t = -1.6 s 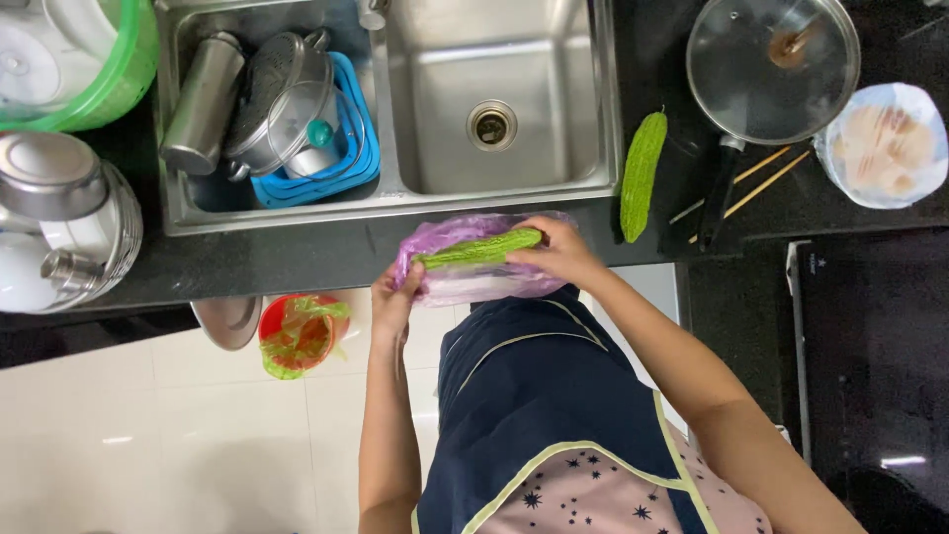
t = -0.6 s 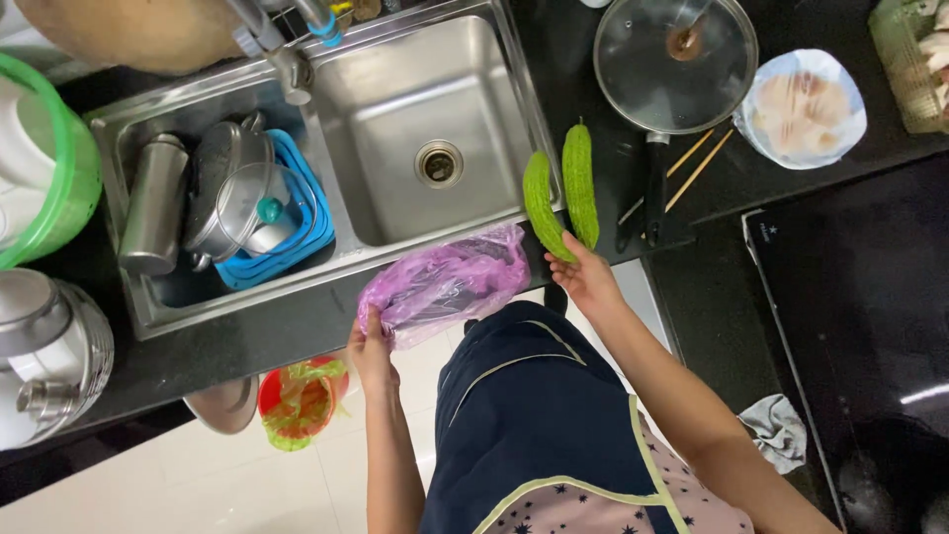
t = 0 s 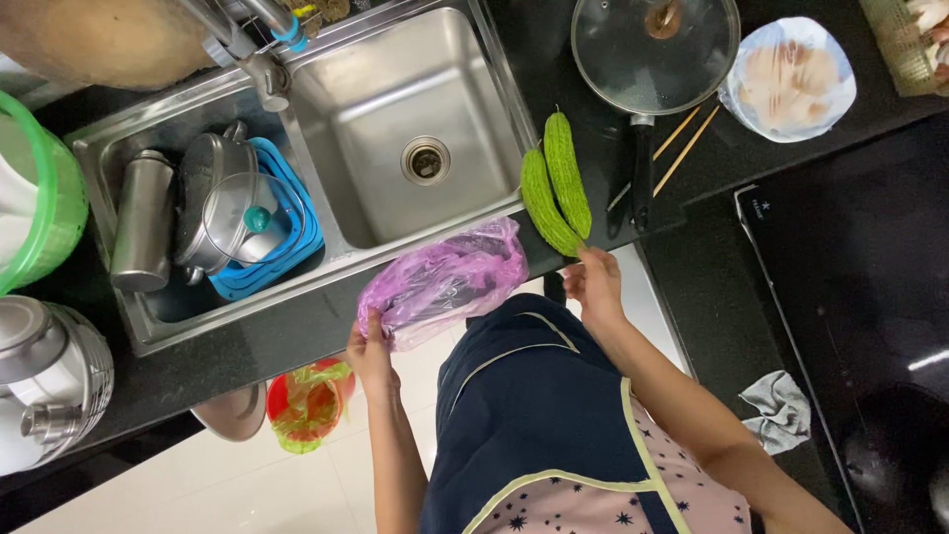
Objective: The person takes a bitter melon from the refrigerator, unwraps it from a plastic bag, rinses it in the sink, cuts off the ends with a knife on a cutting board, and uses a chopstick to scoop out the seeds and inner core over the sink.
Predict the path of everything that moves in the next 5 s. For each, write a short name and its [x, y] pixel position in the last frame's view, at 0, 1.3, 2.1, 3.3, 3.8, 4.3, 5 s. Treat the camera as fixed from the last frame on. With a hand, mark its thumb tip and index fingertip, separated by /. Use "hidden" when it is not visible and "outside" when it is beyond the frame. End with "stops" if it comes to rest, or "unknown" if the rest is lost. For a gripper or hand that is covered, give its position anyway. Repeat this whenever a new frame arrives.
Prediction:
straight green bitter melon: [566, 172] [561, 154] [519, 199] [438, 291] [450, 283] [435, 289] hidden
purple plastic bag: [443, 279] [447, 285] [447, 291] [417, 287] [419, 291] [431, 285] [432, 309]
left hand: [371, 312]/[380, 319] [383, 318]/[386, 321] [393, 322]/[396, 322] [382, 344]/[349, 300] [349, 348]/[301, 334] [356, 360]/[343, 357] [426, 274]/[459, 306]
right hand: [582, 250]/[589, 250] [569, 186]/[579, 158] [529, 226]/[502, 212] [472, 303]/[443, 267] [500, 249]/[520, 190] [526, 213]/[508, 192] [458, 295]/[443, 273]

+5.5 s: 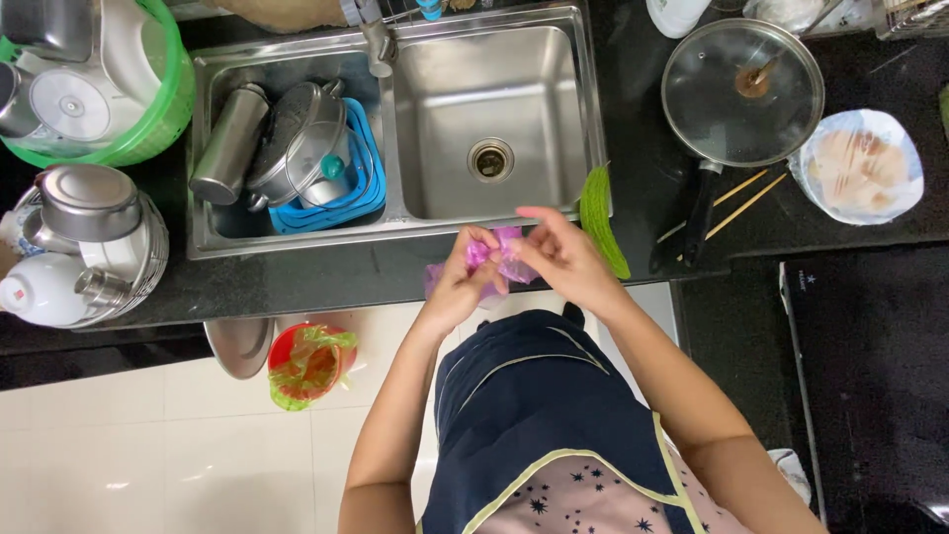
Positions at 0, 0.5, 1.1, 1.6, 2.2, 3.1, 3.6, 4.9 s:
curved green bitter melon: [596, 223] [596, 223] [596, 223] [596, 223] [596, 223] [596, 223] [596, 223] [579, 208]
straight green bitter melon: hidden hidden hidden [497, 269] hidden hidden hidden [263, 259]
purple plastic bag: [486, 261] [479, 270] [490, 246] [486, 264] [456, 268] [490, 265] [470, 261] [242, 278]
left hand: [496, 253]/[494, 247] [486, 256]/[487, 245] [476, 257]/[473, 234] [421, 284]/[423, 302] [491, 272]/[494, 267] [479, 267]/[490, 237] [466, 275]/[468, 243] [212, 275]/[200, 278]
right hand: [514, 249]/[516, 221] [499, 289]/[495, 274] [489, 232]/[475, 224] [543, 214]/[538, 217] [486, 269]/[467, 243] [514, 247]/[503, 224] [484, 253]/[477, 248] [587, 254]/[602, 208]

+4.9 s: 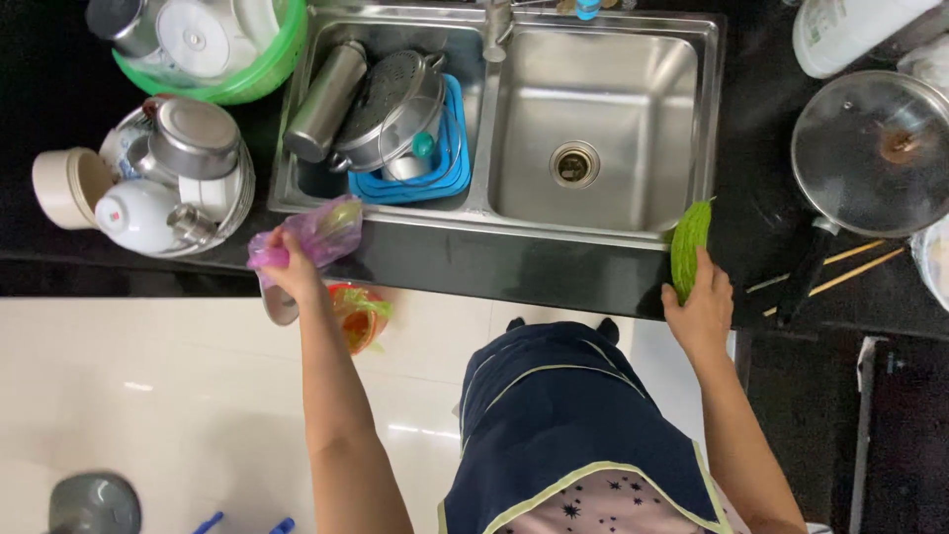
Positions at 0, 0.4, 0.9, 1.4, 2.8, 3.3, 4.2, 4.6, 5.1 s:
curved green bitter melon: [687, 249] [670, 240] [615, 158] [560, 153] [561, 163] [562, 117] [547, 100] [557, 127] [556, 153]
left hand: [288, 231]/[275, 232] [322, 237]/[255, 235] [335, 228]/[249, 236] [558, 196]/[566, 147] [558, 122]/[554, 118] [571, 131]/[549, 99] [569, 110]/[559, 89] [572, 141]/[564, 122] [554, 150]/[549, 152]
right hand: [668, 291]/[698, 248] [666, 264]/[685, 234] [652, 173]/[615, 169] [562, 172]/[551, 162] [560, 112]/[568, 104] [553, 87]/[546, 100] [564, 79]/[549, 93] [563, 109]/[552, 120] [542, 110]/[563, 90]

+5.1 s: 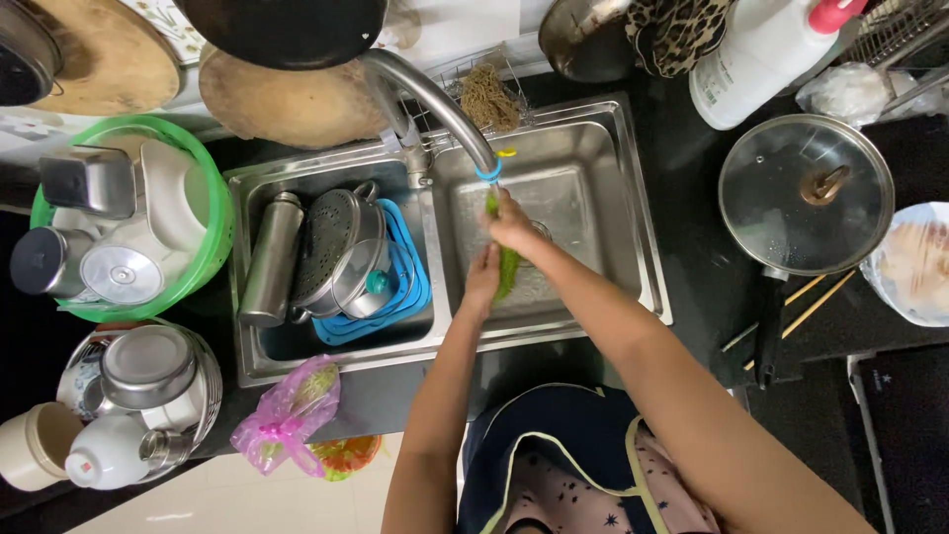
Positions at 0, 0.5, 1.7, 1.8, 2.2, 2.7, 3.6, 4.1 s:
curved green bitter melon: [503, 255] [496, 244] [485, 223] [488, 223] [494, 253] [498, 294] [501, 303] [522, 302]
left hand: [500, 249]/[496, 247] [511, 258]/[499, 230] [454, 205]/[453, 193] [433, 191]/[436, 180] [432, 175]/[441, 165] [489, 264]/[521, 274] [498, 276]/[507, 279] [514, 279]/[521, 280]
right hand: [478, 212]/[493, 186] [478, 213]/[491, 184] [486, 221]/[473, 205] [490, 224]/[475, 208] [497, 253]/[483, 237] [512, 309]/[485, 304] [686, 268]/[679, 245] outside

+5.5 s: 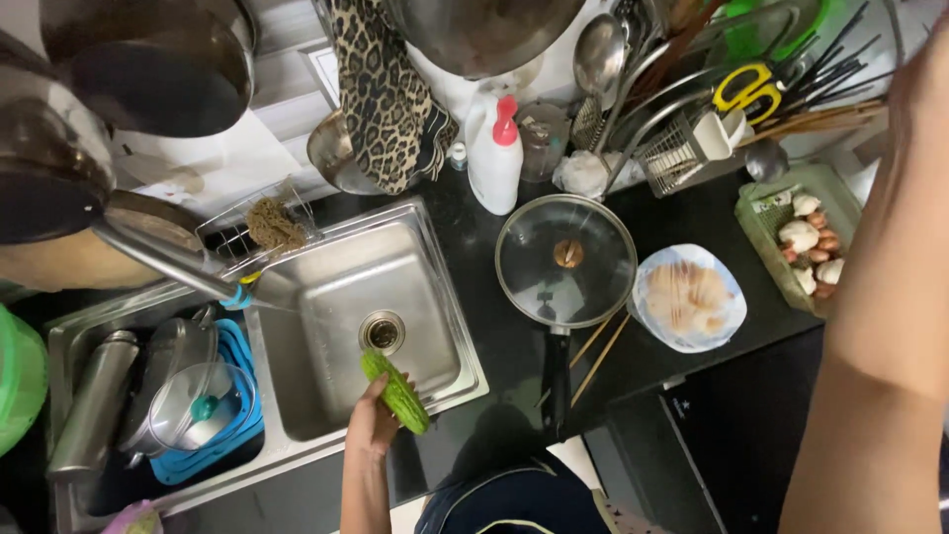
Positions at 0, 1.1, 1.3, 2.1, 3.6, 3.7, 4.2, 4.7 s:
curved green bitter melon: [396, 390] [327, 412] [323, 409] [324, 388] [324, 406] [330, 405] [348, 402] [302, 391]
kitchen knife with dark wooden handle: hidden [347, 475] [350, 459] [379, 384] [373, 405] [378, 402] [396, 393] [417, 398]
left hand: [382, 376]/[395, 372] [325, 412]/[358, 389] [325, 408]/[353, 383] [322, 419]/[315, 377] [314, 422]/[318, 394] [323, 424]/[325, 394] [335, 423]/[343, 393] [289, 392]/[300, 385]
right hand: outside/[923, 6] outside outside/[369, 473] [377, 418]/[378, 383] [362, 419]/[367, 384] [366, 413]/[377, 382] [384, 391]/[390, 384] [393, 381]/[402, 360]

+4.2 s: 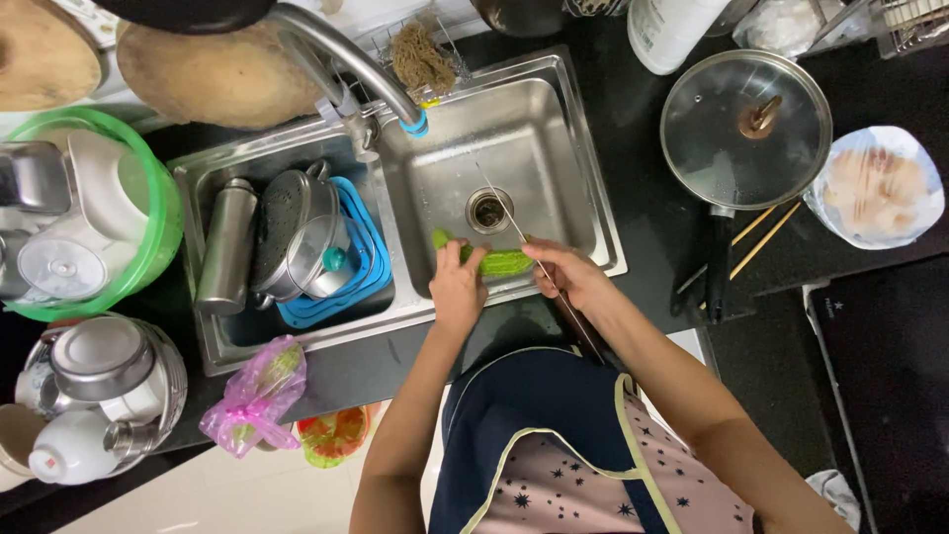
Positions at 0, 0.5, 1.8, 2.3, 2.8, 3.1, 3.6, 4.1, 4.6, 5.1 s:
curved green bitter melon: [486, 261] [434, 248] [453, 255] [458, 253] [460, 257] [462, 259] [468, 250] [471, 251] [456, 267] [427, 301]
kitchen knife with dark wooden handle: [534, 258] [554, 264] [520, 254] [525, 253] [535, 247] [541, 248] [527, 253] [546, 249] [552, 261] [451, 286]
left hand: [472, 281]/[484, 251] [424, 247]/[430, 243] [450, 266]/[450, 242] [453, 261]/[455, 240] [470, 270]/[456, 245] [475, 272]/[460, 246] [444, 249]/[464, 240] [463, 253]/[467, 238] [452, 251]/[461, 252] [441, 282]/[429, 267]
right hand: [527, 252]/[522, 250] [537, 243]/[534, 228] [513, 264]/[509, 224] [522, 261]/[524, 227] [534, 247]/[518, 225] [538, 243]/[521, 227] [524, 264]/[524, 228] [539, 241]/[525, 233] [537, 242]/[525, 252] [452, 282]/[446, 234]

